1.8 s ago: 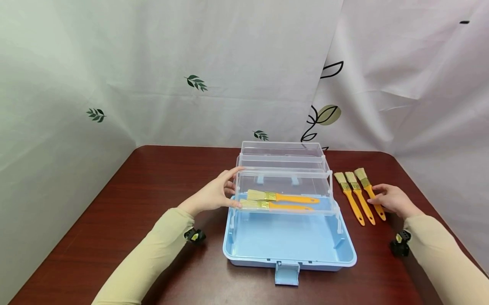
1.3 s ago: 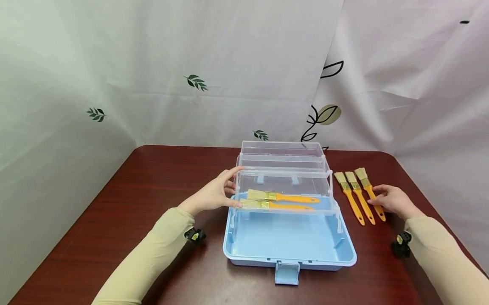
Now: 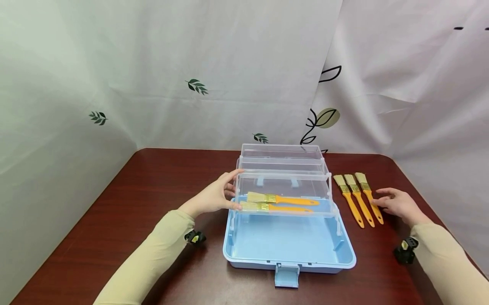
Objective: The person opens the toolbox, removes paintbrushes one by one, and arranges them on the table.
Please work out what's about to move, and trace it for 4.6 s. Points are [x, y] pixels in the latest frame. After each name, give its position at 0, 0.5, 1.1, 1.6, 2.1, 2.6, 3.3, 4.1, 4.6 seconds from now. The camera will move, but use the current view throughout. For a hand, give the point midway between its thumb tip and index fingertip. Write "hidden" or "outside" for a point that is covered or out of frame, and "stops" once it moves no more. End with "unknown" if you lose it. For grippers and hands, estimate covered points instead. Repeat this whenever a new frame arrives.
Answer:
right hand: [375, 198] [377, 190] [366, 191] [348, 191] [336, 186] [312, 182] [287, 189] [283, 199] [282, 201]

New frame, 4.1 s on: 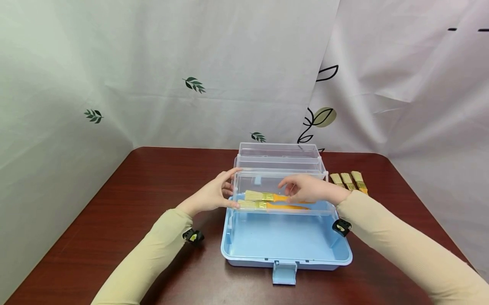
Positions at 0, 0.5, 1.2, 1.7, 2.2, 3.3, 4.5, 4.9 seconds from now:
orange-handled paintbrush: [280, 198] [280, 198] [281, 198] [282, 196] [283, 196] [287, 190] [315, 185] [327, 193]
right hand: [280, 198] [279, 199] [279, 201] [280, 200] [279, 199] [284, 193] [315, 188] [327, 195]

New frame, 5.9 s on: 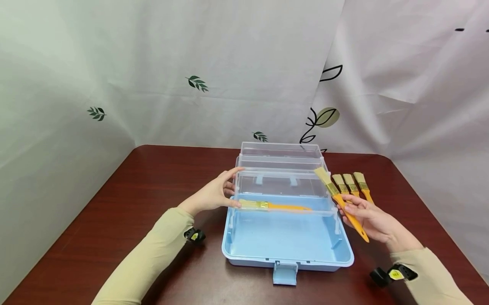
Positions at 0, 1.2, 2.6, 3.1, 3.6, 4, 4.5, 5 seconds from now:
orange-handled paintbrush: [342, 203] [365, 198] hidden [385, 196] [383, 197] stops
right hand: [342, 205] [361, 198] unknown

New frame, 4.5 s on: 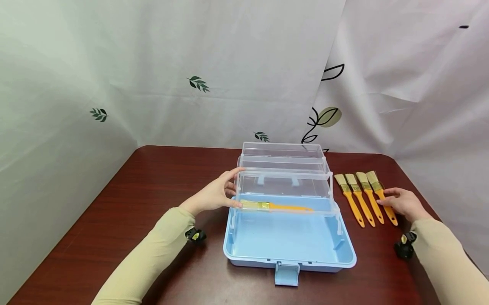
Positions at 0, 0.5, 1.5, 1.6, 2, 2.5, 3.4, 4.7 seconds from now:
right hand: [383, 198] [383, 200] [385, 198] [384, 198] [382, 193] [372, 191] [352, 196] [314, 191]

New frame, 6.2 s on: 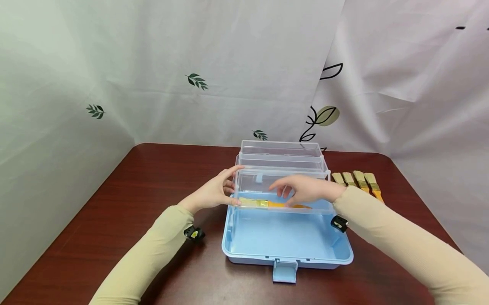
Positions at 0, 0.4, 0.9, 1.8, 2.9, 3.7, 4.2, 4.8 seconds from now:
orange-handled paintbrush: [275, 205] [275, 205] [275, 202] [277, 201] [278, 193] [283, 187] [291, 187] [303, 186]
right hand: [274, 201] [273, 202] [273, 205] [273, 204] [274, 197] [280, 191] [286, 189] [297, 189]

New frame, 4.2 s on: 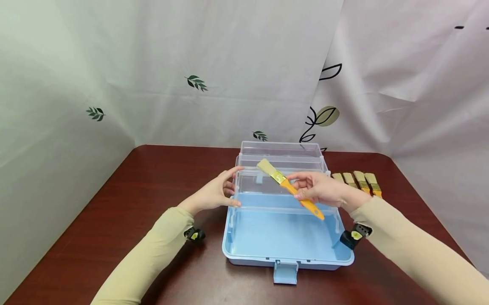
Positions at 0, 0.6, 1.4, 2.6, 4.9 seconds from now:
orange-handled paintbrush: [290, 188] [303, 187] [325, 189] [370, 185] [391, 197]
right hand: [286, 190] [297, 190] [323, 190] [366, 184] [392, 199]

